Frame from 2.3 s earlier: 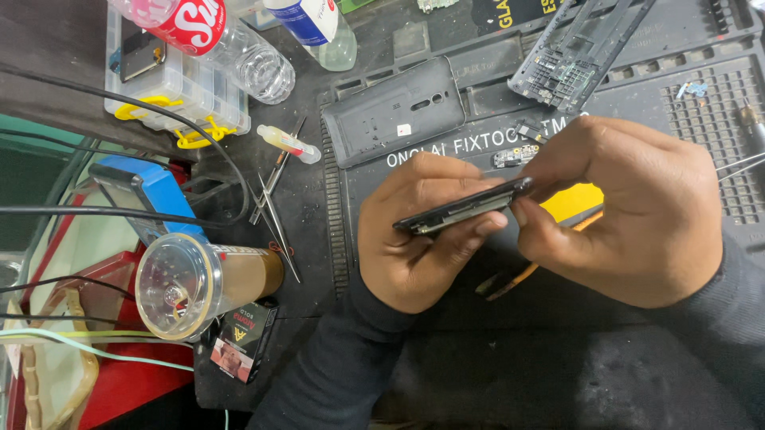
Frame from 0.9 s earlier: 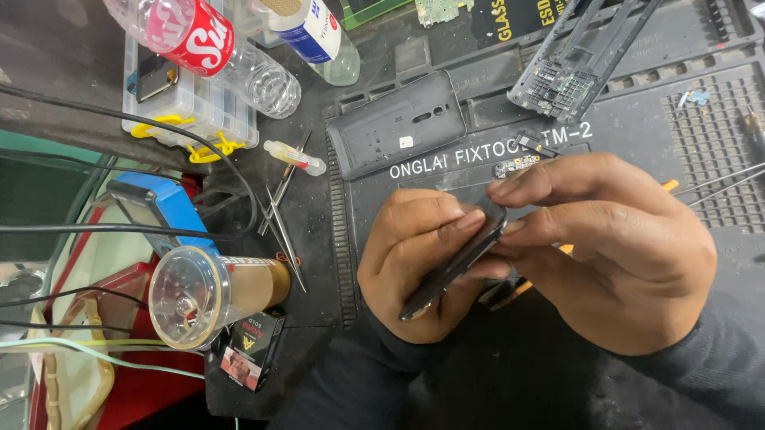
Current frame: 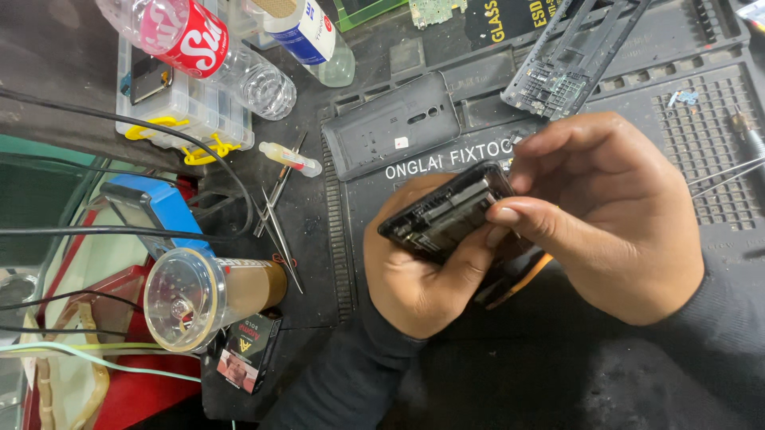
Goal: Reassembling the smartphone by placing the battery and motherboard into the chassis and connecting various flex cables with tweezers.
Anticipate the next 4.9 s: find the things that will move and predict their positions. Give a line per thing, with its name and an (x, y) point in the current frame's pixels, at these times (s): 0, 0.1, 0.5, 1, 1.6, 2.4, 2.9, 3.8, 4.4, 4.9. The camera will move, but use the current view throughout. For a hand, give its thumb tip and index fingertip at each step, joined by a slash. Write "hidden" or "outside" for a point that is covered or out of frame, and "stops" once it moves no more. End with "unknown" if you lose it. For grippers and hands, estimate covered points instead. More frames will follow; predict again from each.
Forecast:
open smartphone chassis: (449, 215) (452, 216) (430, 205) (415, 197) (424, 201) (403, 197) (406, 194) (432, 204) (469, 229) (429, 171)
left hand: (494, 233)/(479, 198) (500, 232)/(485, 198) (462, 211)/(463, 208) (451, 197)/(451, 193) (469, 203)/(456, 190) (433, 200)/(411, 179) (437, 199)/(426, 185) (445, 185)/(422, 162) (435, 277)/(450, 137) (456, 262)/(347, 139)
right hand: (506, 221)/(532, 163) (507, 216)/(530, 166) (515, 217)/(497, 215) (480, 215)/(485, 213) (480, 208)/(492, 210) (471, 226)/(484, 222) (472, 220)/(487, 219) (482, 214)/(525, 245) (514, 204)/(527, 235) (521, 179)/(476, 184)

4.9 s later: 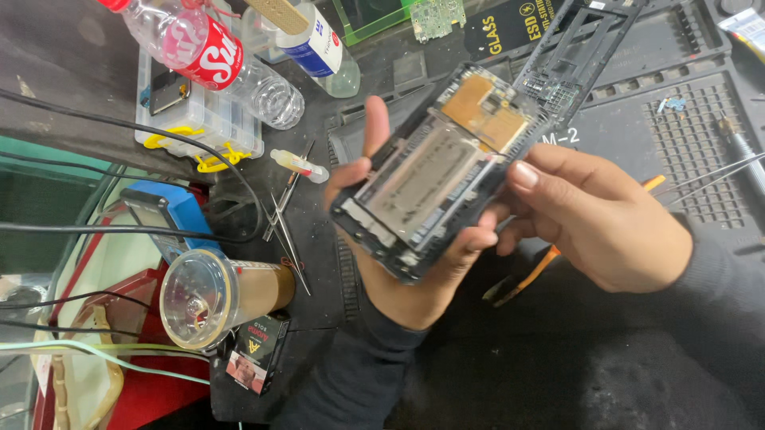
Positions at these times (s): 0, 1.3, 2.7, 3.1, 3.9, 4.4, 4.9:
open smartphone chassis: (433, 173) (447, 217) (445, 222) (446, 219) (411, 211) (412, 188) (437, 162)
left hand: (459, 255)/(356, 144) (481, 241)/(441, 199) (474, 229)/(443, 197) (477, 232)/(438, 199) (434, 215)/(378, 179) (416, 186)/(397, 161) (451, 199)/(437, 142)
right hand: (520, 180)/(477, 186) (511, 208)/(520, 199) (492, 214)/(535, 182) (489, 221)/(532, 171) (490, 208)/(500, 195) (484, 203)/(489, 185) (509, 157)/(509, 181)

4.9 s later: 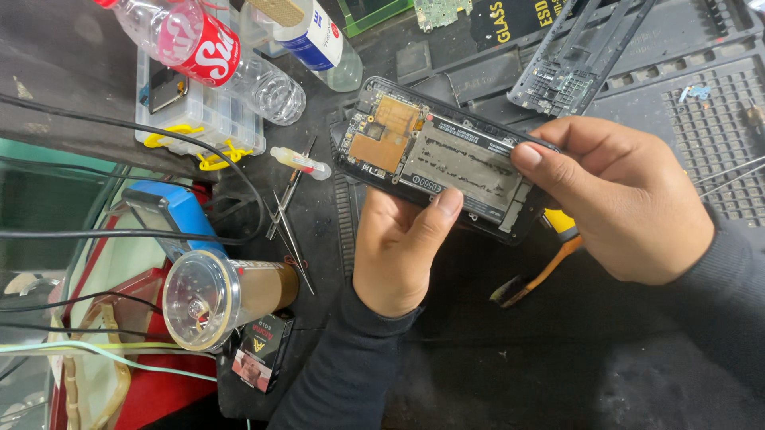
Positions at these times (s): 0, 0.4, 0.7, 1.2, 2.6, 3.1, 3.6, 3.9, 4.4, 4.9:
open smartphone chassis: (442, 160) (446, 155) (428, 146) (410, 150) (496, 217) (494, 233) stops
left hand: (457, 201)/(442, 140) (449, 197)/(441, 165) (386, 170)/(421, 159) (352, 173)/(420, 145) unknown
right hand: (519, 155)/(518, 179) (585, 112)/(518, 156) (603, 82)/(538, 95) (494, 264)/(503, 86) (536, 260)/(485, 148) (542, 224)/(515, 137) (598, 182)/(615, 137) (598, 124)/(613, 89) (595, 118)/(618, 86) (622, 111)/(653, 89)

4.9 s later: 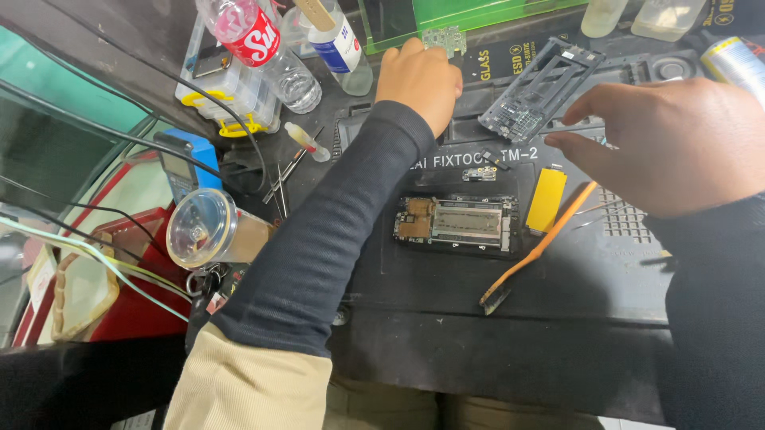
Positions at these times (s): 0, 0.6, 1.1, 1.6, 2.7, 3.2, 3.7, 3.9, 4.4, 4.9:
left hand: (444, 91)/(460, 107) (462, 199)/(436, 195) (440, 271)/(435, 200) (413, 189)/(397, 178) (434, 297)/(462, 303) (339, 242)/(439, 256) (394, 261)/(389, 274) (405, 197)/(408, 183) (399, 180)/(398, 181) (387, 164)/(399, 142)
right hand: (560, 140)/(585, 129) (550, 197)/(563, 176) (541, 174)/(564, 146) (500, 246)/(517, 300) (498, 176)/(482, 165) (502, 166)/(486, 177) (531, 148)/(497, 155) (544, 130)/(530, 132) (549, 157)/(572, 154) (507, 171)/(470, 168)

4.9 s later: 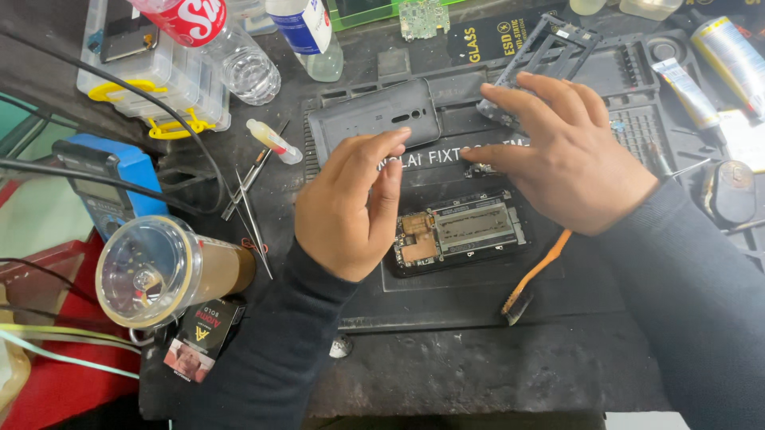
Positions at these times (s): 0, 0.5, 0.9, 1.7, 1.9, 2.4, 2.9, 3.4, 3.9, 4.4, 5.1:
small circuit board: (482, 168) (492, 171) (501, 171) (505, 174) (509, 175) (525, 150) (518, 158) (506, 177) (462, 199) (424, 180) (414, 171)
left hand: (389, 168)/(404, 140) (396, 171)/(404, 138) (403, 178)/(407, 153) (457, 269)/(435, 223) (456, 266)/(437, 220) (465, 267)/(437, 213) (457, 295)/(437, 208) (462, 297)/(431, 207) (469, 225)/(464, 201) (412, 184)/(430, 168) (408, 181)/(420, 163)
right hand: (510, 165)/(471, 164) (536, 165)/(484, 173) (546, 169)/(493, 169) (525, 182)/(506, 174) (526, 187)/(520, 176) (551, 150)/(546, 148) (534, 155)/(511, 160) (522, 169)/(502, 161) (480, 219)/(463, 193) (551, 193)/(576, 142) (567, 173)/(572, 150)

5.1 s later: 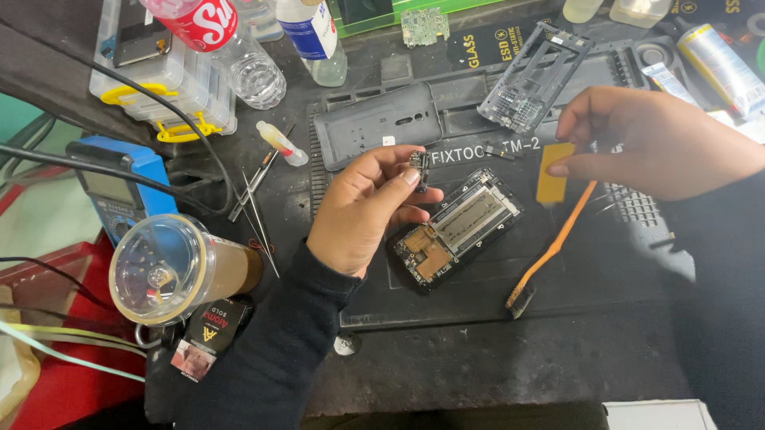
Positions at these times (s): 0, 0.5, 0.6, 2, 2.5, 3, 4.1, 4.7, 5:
small circuit board: (420, 170) (425, 182) (427, 183) (463, 189) (462, 189) (467, 186) (438, 171) (443, 180) (443, 180)
wide yellow and black flex cable: (553, 173) (501, 224) (502, 223) (495, 174) (492, 176) (494, 174) (493, 200) (485, 194) (485, 194)
left hand: (414, 179)/(425, 162) (421, 179)/(427, 173) (421, 180)/(428, 174) (465, 202)/(461, 194) (466, 204)/(460, 197) (467, 208)/(471, 196) (434, 184)/(435, 180) (435, 183)/(437, 190) (435, 183)/(436, 196)
right hand: (564, 170)/(568, 149) (494, 224)/(483, 212) (495, 222)/(482, 212) (476, 182)/(475, 174) (482, 183)/(476, 179) (481, 185)/(480, 180) (469, 218)/(482, 198) (459, 213)/(479, 188) (459, 214)/(480, 187)

